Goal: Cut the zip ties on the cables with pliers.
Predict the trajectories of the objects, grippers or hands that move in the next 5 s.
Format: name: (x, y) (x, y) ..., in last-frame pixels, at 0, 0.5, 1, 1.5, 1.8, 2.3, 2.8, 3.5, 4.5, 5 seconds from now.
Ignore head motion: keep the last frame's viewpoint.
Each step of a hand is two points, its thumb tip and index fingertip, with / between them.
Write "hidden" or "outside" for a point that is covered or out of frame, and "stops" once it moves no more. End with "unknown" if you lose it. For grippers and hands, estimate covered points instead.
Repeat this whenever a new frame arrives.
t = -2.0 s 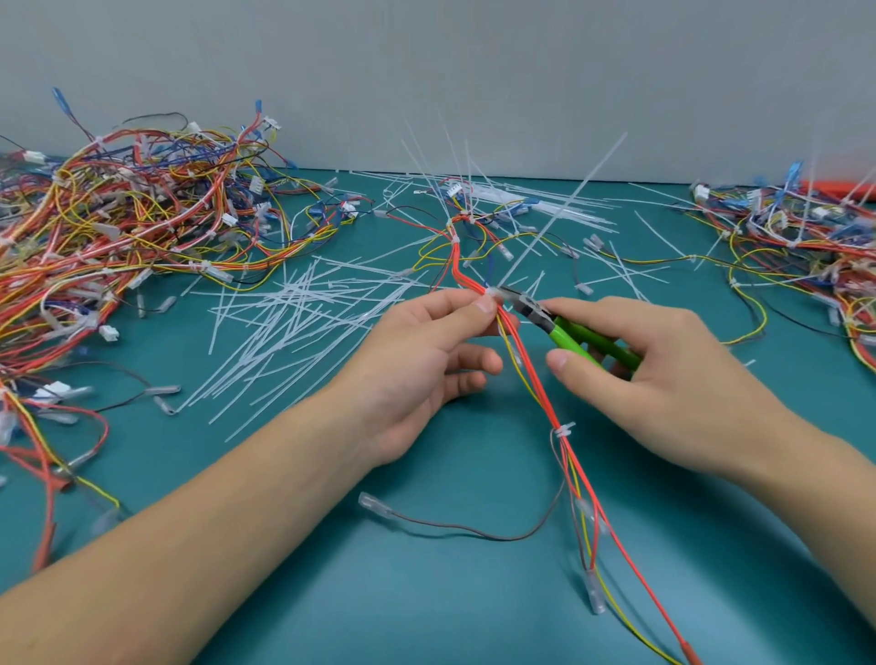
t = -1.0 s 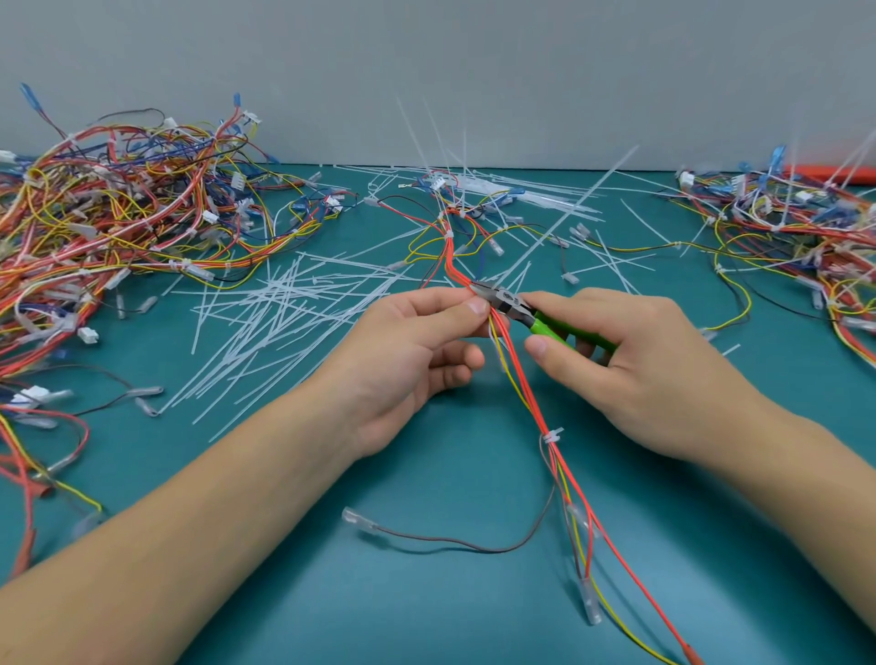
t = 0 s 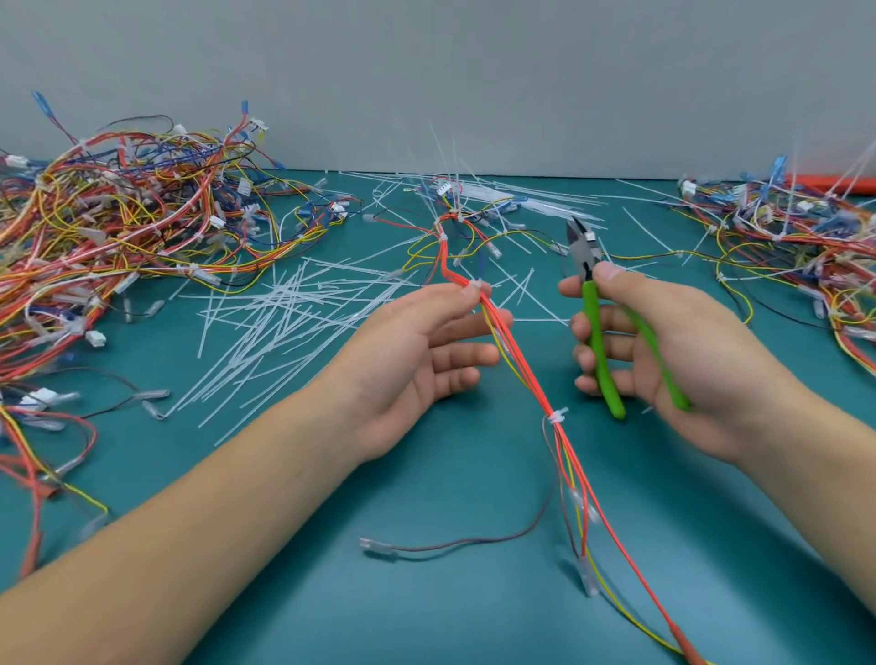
green-handled cutting pliers: (594, 285) (565, 315) (570, 322) (612, 310) (593, 332) (580, 324) (553, 331) (545, 335) (548, 329) (542, 333)
red and yellow zip-tied cable harness: (501, 326) (510, 322) (518, 327) (552, 308) (542, 325) (550, 340) (525, 401) (531, 412) (529, 409) (525, 415)
left hand: (480, 294)/(493, 295) (488, 294)/(493, 305) (447, 270)/(466, 270) (409, 267)/(419, 252) (406, 242)/(447, 262) (451, 278)/(465, 276) (471, 301)/(490, 300) (482, 322)/(504, 314) stops
right hand: (590, 269)/(557, 295) (514, 362)/(526, 324) (541, 368)/(536, 340) (588, 344)/(582, 320) (584, 363)/(570, 341) (567, 357)/(556, 316) (551, 360)/(530, 313) (532, 358)/(519, 313) (529, 344)/(521, 324) (526, 352)/(517, 309)

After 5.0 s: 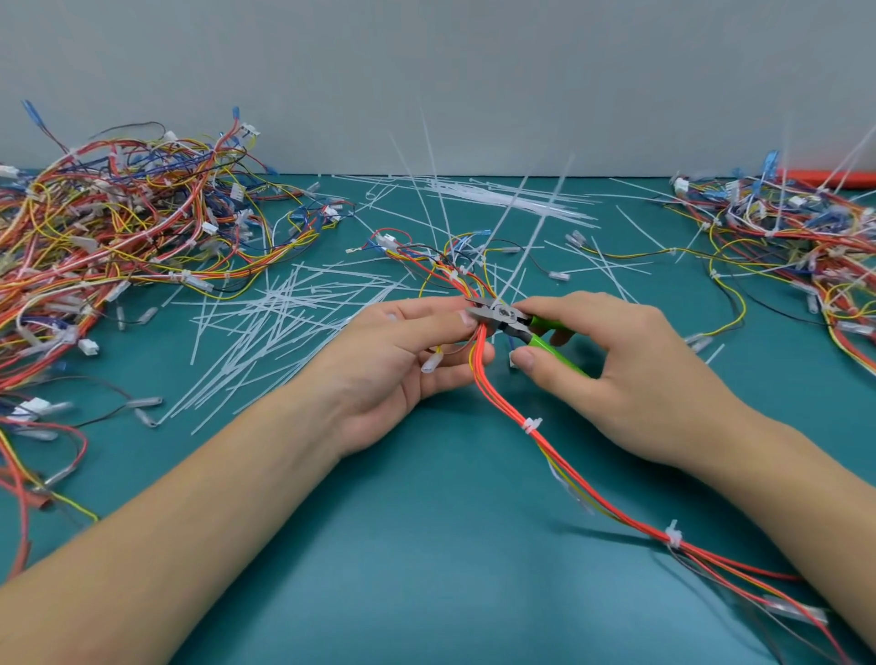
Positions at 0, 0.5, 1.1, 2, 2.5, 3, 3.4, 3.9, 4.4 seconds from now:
left hand: (473, 322)/(493, 315) (476, 323)/(493, 315) (474, 329)/(492, 316) (475, 326)/(491, 310) (475, 331)/(494, 316) (485, 332)/(498, 304) (498, 332)/(487, 296) (499, 332)/(456, 296) (497, 341)/(475, 285)
right hand: (518, 354)/(508, 311) (526, 344)/(522, 346) (517, 351)/(512, 309) (519, 349)/(510, 313) (520, 348)/(512, 322) (524, 337)/(525, 347) (529, 339)/(522, 322) (532, 343)/(525, 307) (532, 350)/(522, 313)

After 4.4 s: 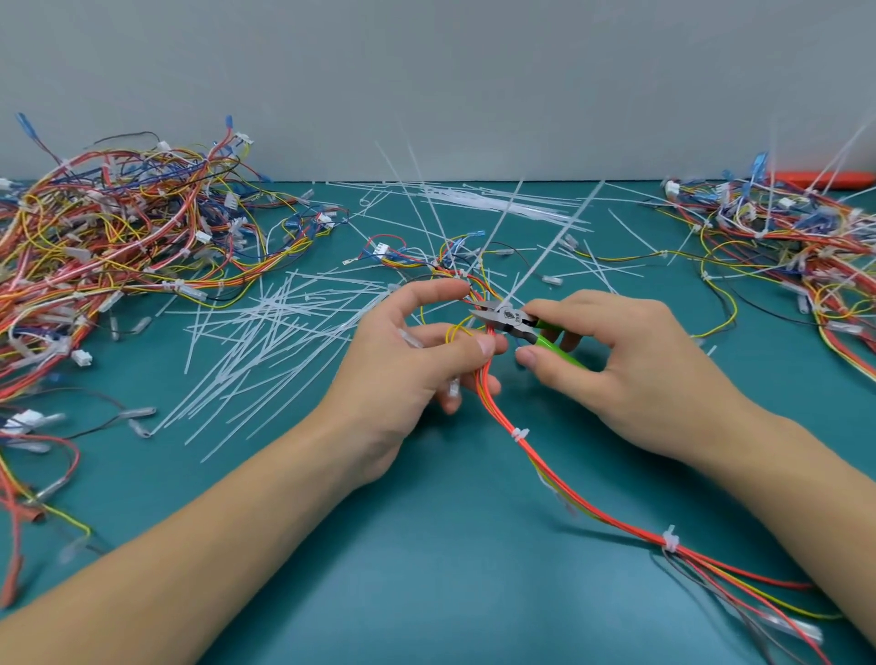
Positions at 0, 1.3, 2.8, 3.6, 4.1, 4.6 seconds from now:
green-handled cutting pliers: (539, 335) (557, 318) (507, 374) (535, 336) (532, 341) (531, 346)
red and yellow zip-tied cable harness: (509, 424) (503, 412) (439, 420) (453, 412) (454, 419) (452, 428)
left hand: (490, 346)/(467, 291) (476, 335)/(460, 287) (429, 273)/(457, 279) (458, 314)/(480, 314) (452, 339)/(471, 339) (464, 345)/(483, 345)
right hand: (525, 355)/(514, 318) (533, 330)/(532, 333) (472, 439)/(463, 398) (518, 361)/(513, 335) (514, 366)/(508, 341) (515, 365)/(502, 350)

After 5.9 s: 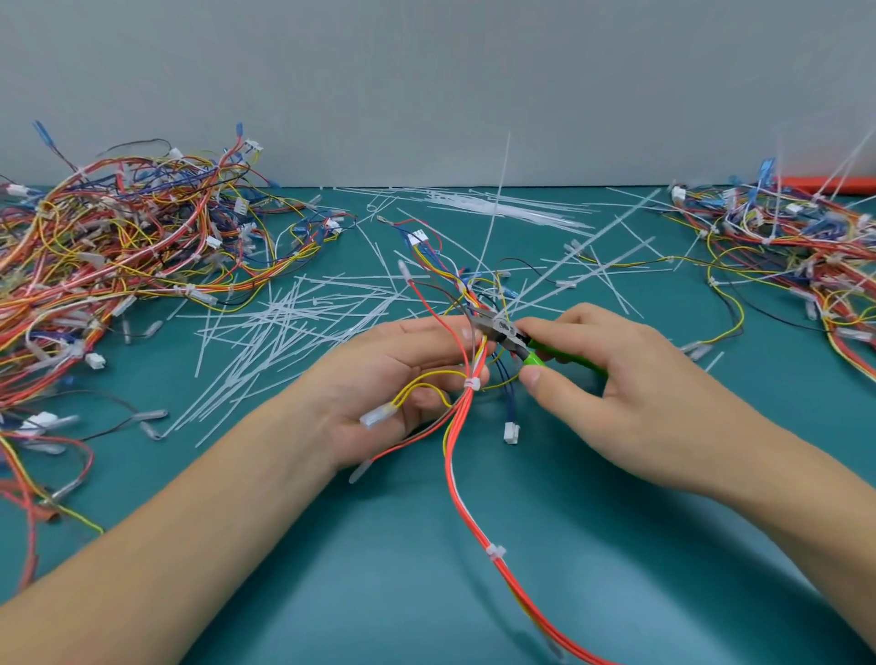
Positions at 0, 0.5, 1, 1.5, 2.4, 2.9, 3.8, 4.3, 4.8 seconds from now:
green-handled cutting pliers: (531, 352) (538, 345) (538, 339) (532, 335) (535, 339) stops
red and yellow zip-tied cable harness: (454, 431) (452, 428) (454, 427) (448, 419) (457, 424) (452, 422) (453, 421) (452, 425) (485, 427)
left hand: (460, 352)/(475, 350) (460, 347)/(471, 351) (457, 351)/(473, 351) (450, 357)/(464, 353) (469, 334)/(488, 335) (458, 357)/(477, 349) (472, 335)/(490, 332) (480, 340)/(493, 334) (479, 337)/(491, 329)
right hand: (526, 370)/(497, 342) (522, 347)/(541, 372) (534, 348)/(548, 362) (530, 344)/(525, 341) (525, 344)/(543, 359) (524, 352)/(524, 343) (514, 355)/(526, 338) (523, 344)/(527, 350) (522, 348)/(546, 371)

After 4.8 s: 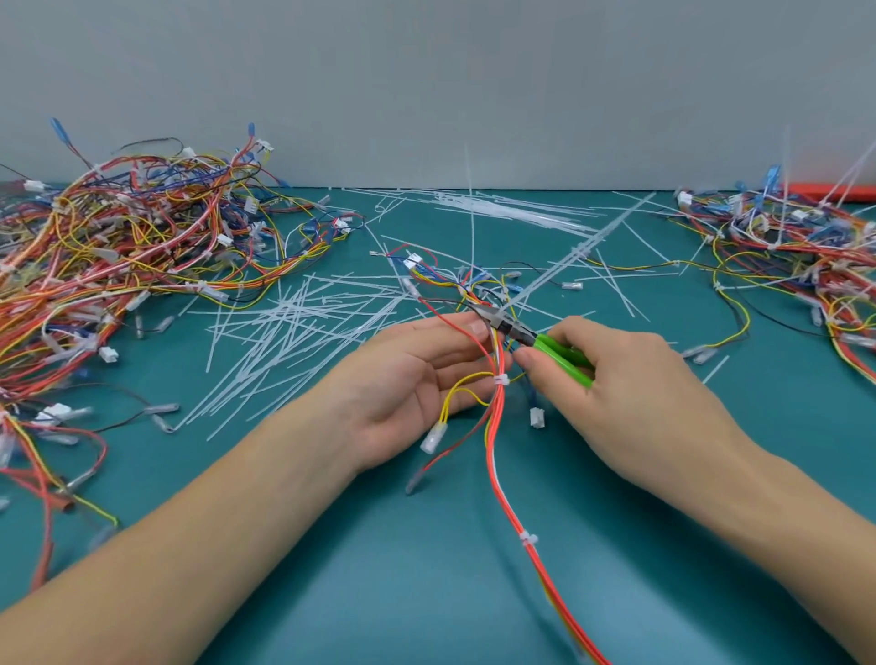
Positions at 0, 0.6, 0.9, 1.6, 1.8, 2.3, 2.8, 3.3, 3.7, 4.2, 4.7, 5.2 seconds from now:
red and yellow zip-tied cable harness: (493, 425) (471, 425) (458, 426) (461, 426) (460, 427) (456, 430) (461, 430) stops
right hand: (531, 348)/(553, 371) (534, 350)/(528, 345) (531, 347)/(548, 367) (533, 351)/(527, 335) (531, 353)/(528, 322) (536, 347)/(549, 360) (526, 352)/(530, 335) (536, 350)/(536, 354) (537, 352)/(551, 366) (531, 358)/(525, 329) (535, 353)/(559, 372) (525, 362)/(528, 342)

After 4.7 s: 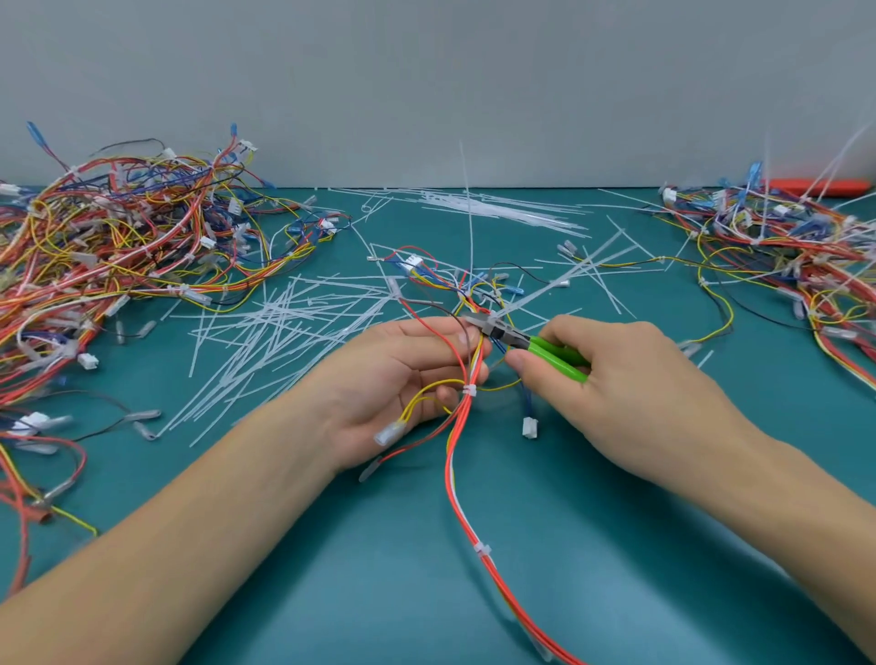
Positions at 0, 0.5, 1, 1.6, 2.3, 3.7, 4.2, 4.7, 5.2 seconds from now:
red and yellow zip-tied cable harness: (453, 436) (452, 433) (448, 435) (434, 433) (436, 431) (451, 424) (442, 424) (421, 444) (420, 441)
left hand: (476, 346)/(490, 339) (472, 344)/(482, 334) (473, 347)/(487, 340) (472, 351)/(486, 345) (474, 352)/(490, 341) (501, 354)/(520, 355) (487, 364)/(499, 370) (481, 363)/(495, 373) (478, 363)/(489, 375)
right hand: (520, 351)/(546, 369) (510, 360)/(515, 340) (516, 353)/(514, 337) (520, 344)/(534, 359) (518, 355)/(513, 324) (523, 343)/(540, 356) (519, 349)/(529, 348) (523, 348)/(541, 364) (518, 354)/(527, 351)

